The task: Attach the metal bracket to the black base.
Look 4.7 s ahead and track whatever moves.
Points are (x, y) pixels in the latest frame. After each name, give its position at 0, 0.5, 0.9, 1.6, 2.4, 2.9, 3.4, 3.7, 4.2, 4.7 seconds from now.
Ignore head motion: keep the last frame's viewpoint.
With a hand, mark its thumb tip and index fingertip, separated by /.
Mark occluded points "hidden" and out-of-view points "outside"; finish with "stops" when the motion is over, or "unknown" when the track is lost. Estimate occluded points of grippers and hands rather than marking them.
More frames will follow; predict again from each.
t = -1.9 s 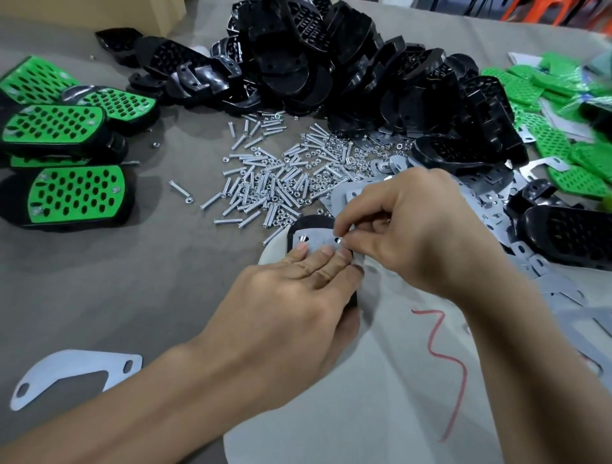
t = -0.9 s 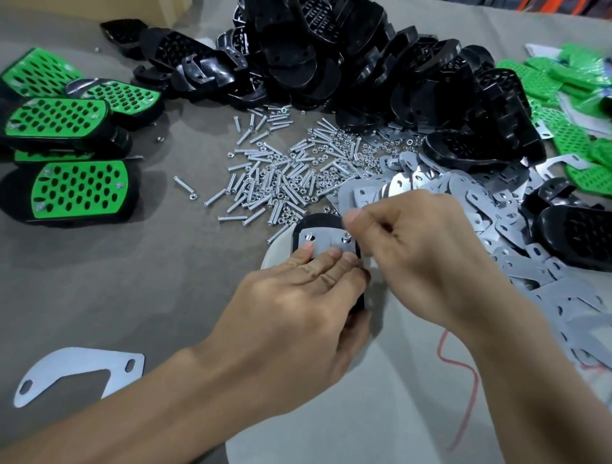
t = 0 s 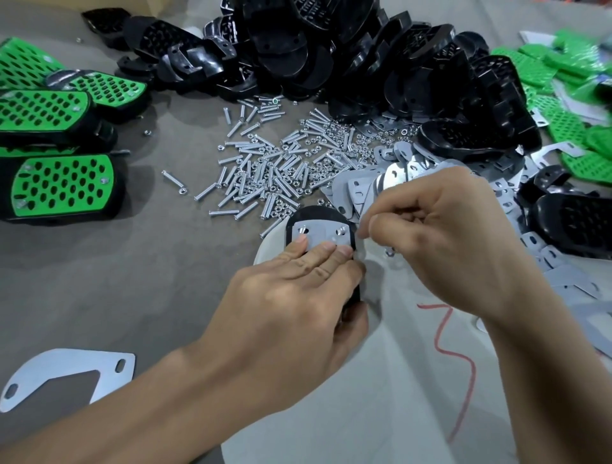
black plastic base: (322, 246) (322, 249) (322, 249) (322, 250) (321, 249) (322, 245) (320, 243) (310, 246) (291, 242) (303, 240)
flat metal bracket: (322, 233) (323, 234) (322, 233) (321, 233) (321, 233) (320, 233) (320, 232) (310, 234) (292, 236) (308, 233)
small silver nut: hidden hidden hidden hidden hidden hidden hidden (292, 199) (287, 228) (293, 233)
left hand: (355, 291)/(349, 269) (351, 287)/(351, 264) (353, 286)/(350, 263) (351, 284)/(350, 260) (348, 285)/(349, 258) (348, 290)/(350, 271) (348, 299)/(347, 270) (348, 293)/(343, 271) stops
right hand: (376, 223)/(360, 234) (372, 229)/(338, 231) (372, 225)/(350, 229) (363, 236)/(340, 236) (354, 224)/(343, 231) (356, 151)/(332, 167) (321, 147)/(323, 141) (298, 197)/(297, 208) (294, 225)/(292, 239) (283, 164)/(328, 218)

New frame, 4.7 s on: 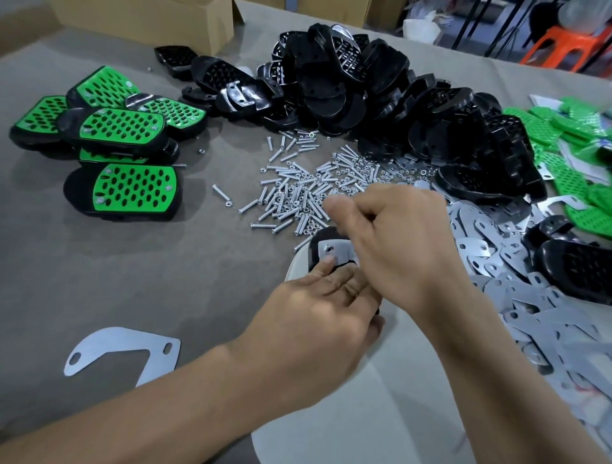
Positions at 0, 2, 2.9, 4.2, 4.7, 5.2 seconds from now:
black plastic base: (333, 256) hidden (332, 270) (336, 265) (333, 267) (325, 270)
flat metal bracket: (338, 251) hidden (326, 253) (339, 251) (324, 251) (332, 250)
left hand: (366, 304)/(362, 289) (342, 334)/(359, 309) (352, 315)/(359, 302) (347, 315)/(356, 282) (346, 313)/(356, 282) (340, 307)/(350, 276)
right hand: (328, 190)/(359, 239) (292, 272)/(289, 268) (332, 244)/(327, 251) (353, 231)/(322, 245) (335, 244)/(331, 248) (317, 234)/(340, 241)

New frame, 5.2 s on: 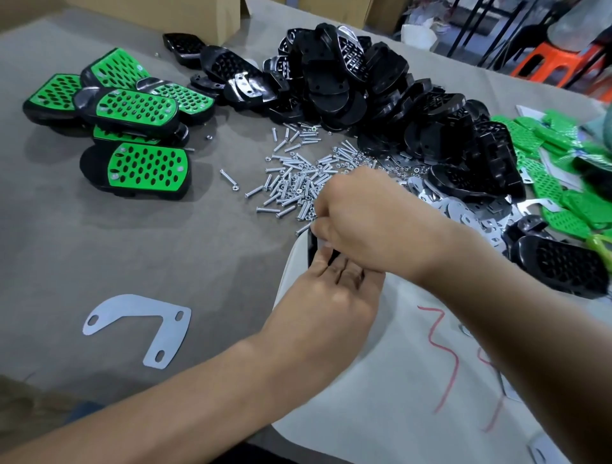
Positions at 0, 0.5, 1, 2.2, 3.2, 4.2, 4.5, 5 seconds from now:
black plastic base: (325, 253) (337, 248) (325, 250) (338, 249) stops
small silver nut: (327, 230) (326, 230) hidden (344, 173) (320, 226) (325, 229) (337, 237) (332, 234)
left hand: (337, 287)/(348, 259) (344, 301)/(353, 276) (338, 296)/(349, 271) (343, 305)/(353, 278) (346, 301)/(352, 272) (343, 293)/(354, 263) (345, 298)/(353, 275) (347, 295)/(354, 269)
right hand: (320, 219)/(342, 224) (340, 206)/(342, 220) (322, 222)/(341, 238) (353, 169)/(342, 169) (326, 220)/(317, 227) (339, 216)/(331, 232) (352, 223)/(341, 226) (340, 234)/(336, 236)

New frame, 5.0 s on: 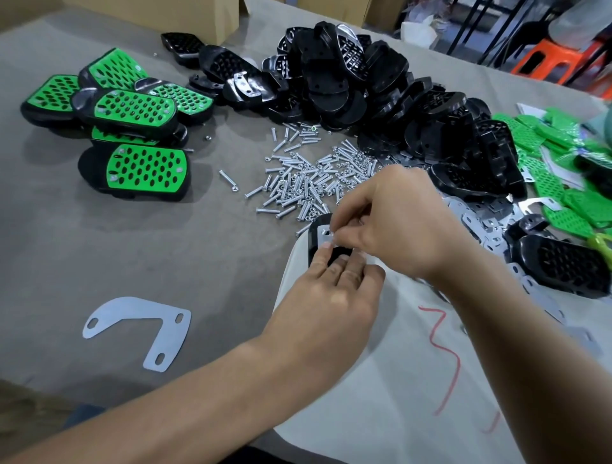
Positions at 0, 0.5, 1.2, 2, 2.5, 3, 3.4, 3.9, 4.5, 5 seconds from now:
right hand: (341, 235)/(336, 237) (344, 232)/(332, 229) (339, 227)/(326, 229) (331, 229)/(325, 226) (313, 223)/(335, 229) (328, 209)/(345, 236) (337, 218)/(340, 233) (336, 222)/(330, 232) (330, 224)/(339, 232) (335, 219)/(337, 223)

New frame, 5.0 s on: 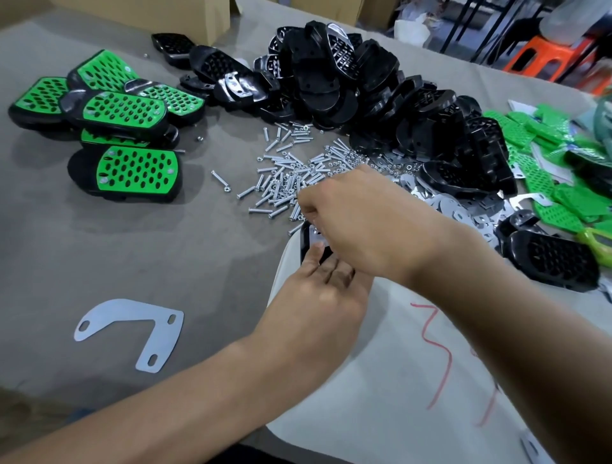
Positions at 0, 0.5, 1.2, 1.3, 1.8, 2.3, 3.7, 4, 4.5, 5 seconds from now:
flat metal bracket: (318, 235) (331, 234) (318, 236) (317, 236) (325, 235) hidden (320, 237) (323, 238) (332, 234) (331, 235)
left hand: (329, 297)/(342, 267) (340, 302)/(349, 275) (337, 291)/(347, 264) (336, 292)/(346, 263) (334, 295)/(345, 268) (332, 301)/(340, 284) (339, 300)/(346, 273) stops
right hand: (327, 218)/(327, 222) (351, 217)/(312, 225) (326, 231)/(315, 231) (327, 231)/(314, 230) (345, 221)/(313, 225) (293, 235)/(279, 239) (323, 231)/(315, 228) (317, 232)/(320, 231) (319, 184)/(336, 210) (332, 207)/(320, 218)

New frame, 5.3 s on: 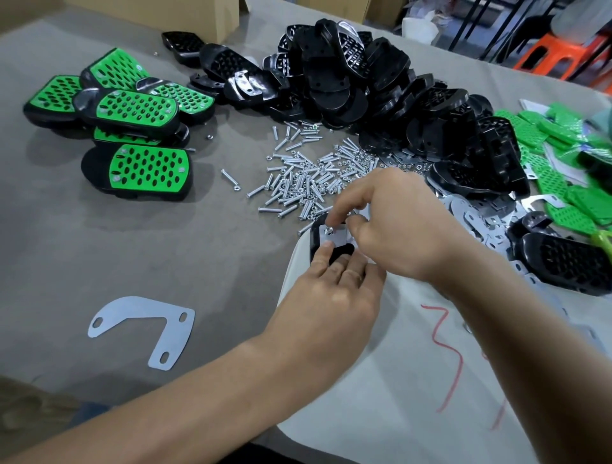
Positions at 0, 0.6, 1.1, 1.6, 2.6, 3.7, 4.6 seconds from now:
black plastic base: (338, 250) (340, 248) (337, 249) (342, 251) (345, 264) (344, 259) (348, 255)
flat metal bracket: (338, 235) (342, 233) (337, 236) (337, 236) (340, 270) (340, 263) (348, 261)
small silver nut: (329, 230) (328, 229) (331, 233) (330, 230) (338, 228) (324, 207) (344, 197)
left hand: (348, 295)/(360, 262) (350, 294)/(359, 269) (349, 306)/(353, 288) (359, 296)/(372, 286) (337, 232)/(343, 223) (322, 195)/(307, 212) (349, 204)/(349, 169)
right hand: (355, 215)/(325, 225) (383, 211)/(328, 206) (358, 231)/(325, 212) (361, 237)/(343, 223) (333, 238)/(341, 222) (339, 238)/(345, 218) (331, 207)/(334, 205)

